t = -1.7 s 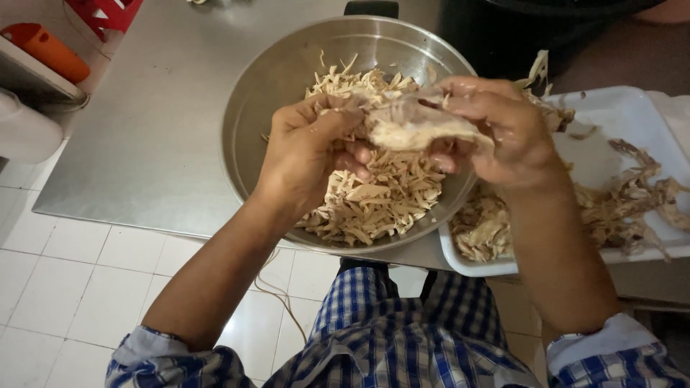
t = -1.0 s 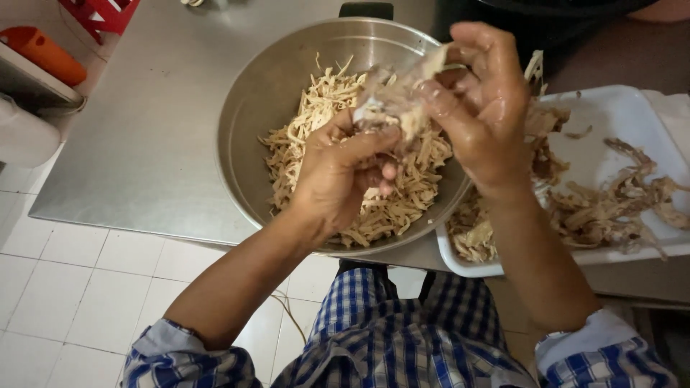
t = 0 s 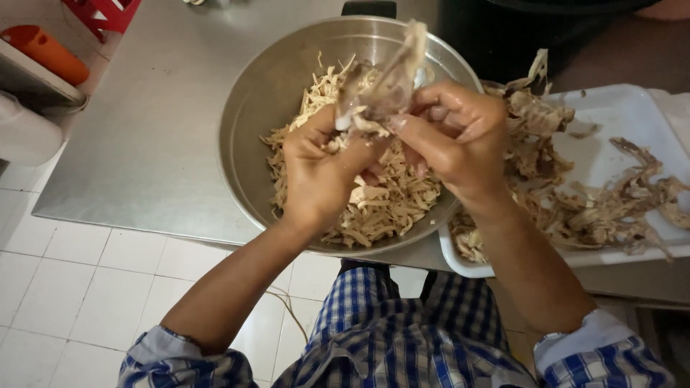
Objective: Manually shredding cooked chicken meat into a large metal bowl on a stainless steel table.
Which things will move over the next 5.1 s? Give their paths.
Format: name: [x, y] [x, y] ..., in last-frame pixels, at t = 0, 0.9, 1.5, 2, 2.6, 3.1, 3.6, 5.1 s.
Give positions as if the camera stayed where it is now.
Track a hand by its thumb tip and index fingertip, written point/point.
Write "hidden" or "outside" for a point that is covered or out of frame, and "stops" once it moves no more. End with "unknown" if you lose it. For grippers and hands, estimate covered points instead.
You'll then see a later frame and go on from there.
bony cooked chicken breast piece: [379, 95] [358, 114] [360, 117] [355, 115] [364, 117] [372, 122] [365, 136] [354, 135]
left hand: [381, 134]/[378, 124] [360, 146]/[355, 146] [354, 146]/[350, 150] [325, 140]/[347, 90] [364, 150]/[362, 134] [359, 149]/[364, 132] [360, 166]/[359, 152] [332, 154]/[327, 147]
right hand: [398, 112]/[400, 115] [427, 93]/[417, 92] [406, 108]/[398, 125] [401, 110]/[387, 119] [390, 130]/[385, 145] [417, 97]/[403, 130] [400, 144]/[398, 157] [406, 113]/[389, 116]

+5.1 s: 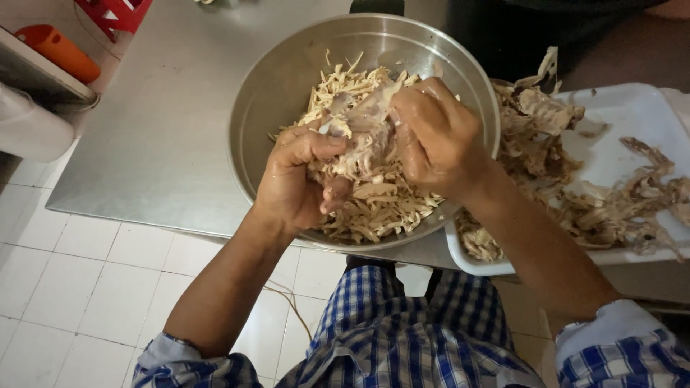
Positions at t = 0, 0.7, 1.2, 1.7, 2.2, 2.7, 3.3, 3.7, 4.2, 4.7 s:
bony cooked chicken breast piece: [363, 131] [349, 125] [341, 148] [334, 156] [316, 155] [354, 119] [439, 133] [557, 126] [686, 189] [689, 204]
thin strip of chicken: hidden [426, 61] [429, 60] [425, 55] [478, 39] hidden hidden hidden hidden hidden
left hand: [342, 149]/[336, 143] [320, 156]/[346, 125] [310, 179]/[338, 114] [307, 187]/[335, 127] [290, 182]/[313, 149] [337, 167]/[357, 130] [438, 178]/[441, 144] [535, 181]/[517, 140] [611, 206]/[630, 188] [618, 200]/[615, 192]
right hand: [416, 110]/[398, 112] [467, 42]/[457, 54] [464, 13]/[453, 35] [426, 30]/[427, 43] [487, 8]/[499, 17] [408, 79]/[396, 73] [453, 88]/[409, 88] [567, 141]/[546, 117] outside/[673, 160] outside

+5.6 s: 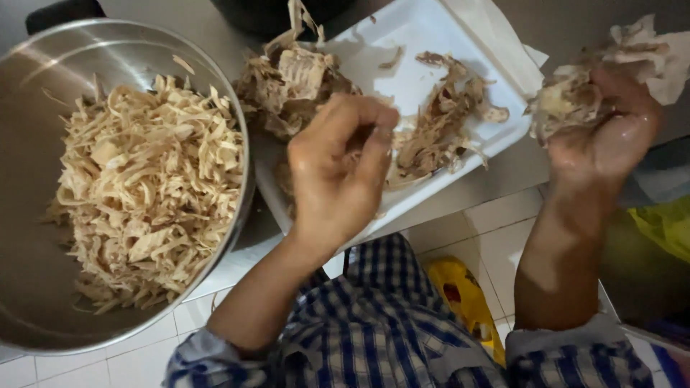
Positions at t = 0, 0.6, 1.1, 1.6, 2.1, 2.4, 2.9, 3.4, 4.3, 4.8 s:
bony cooked chicken breast piece: [568, 102] [496, 116] [472, 128] [478, 143] [464, 132] [454, 130] [401, 118] [407, 149] [433, 149] [438, 164]
left hand: [380, 126]/[392, 126] [441, 154]/[430, 112] [410, 143]/[409, 142] [412, 155]/[413, 155] [418, 156]/[427, 133] [442, 163]/[430, 114] [377, 132]/[387, 132] [377, 134]/[385, 154] [408, 171]/[405, 125] [371, 142]/[392, 152]
right hand: [599, 78]/[620, 85] [488, 117]/[480, 103] [441, 156]/[472, 97] [465, 162]/[484, 106] [450, 159]/[467, 145] [468, 126]/[453, 100] [444, 134]/[441, 136] [435, 191]/[419, 123] [421, 161]/[429, 142] [440, 165]/[420, 157]

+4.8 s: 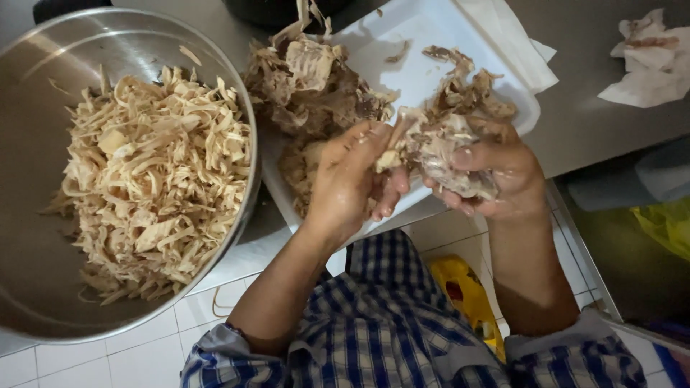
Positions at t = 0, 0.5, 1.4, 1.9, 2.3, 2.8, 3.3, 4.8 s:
bony cooked chicken breast piece: [447, 151] [469, 125] [390, 61] stops
meaty chicken piece with skin: [429, 143] [429, 143] [424, 133] [428, 125] [438, 114] [427, 112] [419, 128] [47, 281]
left hand: [379, 129]/[400, 140] [379, 128]/[385, 122] [378, 145]/[387, 142] [423, 127]/[411, 101] [422, 115]/[428, 111] [403, 119]/[407, 89] [392, 121]/[402, 111] [43, 249]/[86, 259]
right hand: [450, 152]/[429, 143] [478, 131]/[467, 117] [444, 143]/[418, 113] [441, 126]/[426, 104] [439, 127]/[433, 89] [426, 116]/[433, 97] [401, 131]/[424, 113] [115, 142]/[116, 162]

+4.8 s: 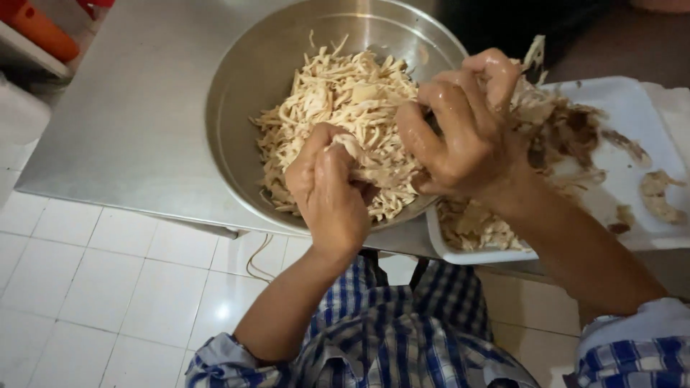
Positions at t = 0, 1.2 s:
meaty chicken piece with skin: [383, 170] [378, 140]
left hand: [335, 148]/[354, 170] [341, 135]/[349, 149]
right hand: [433, 98]/[414, 112] [408, 164]/[384, 106]

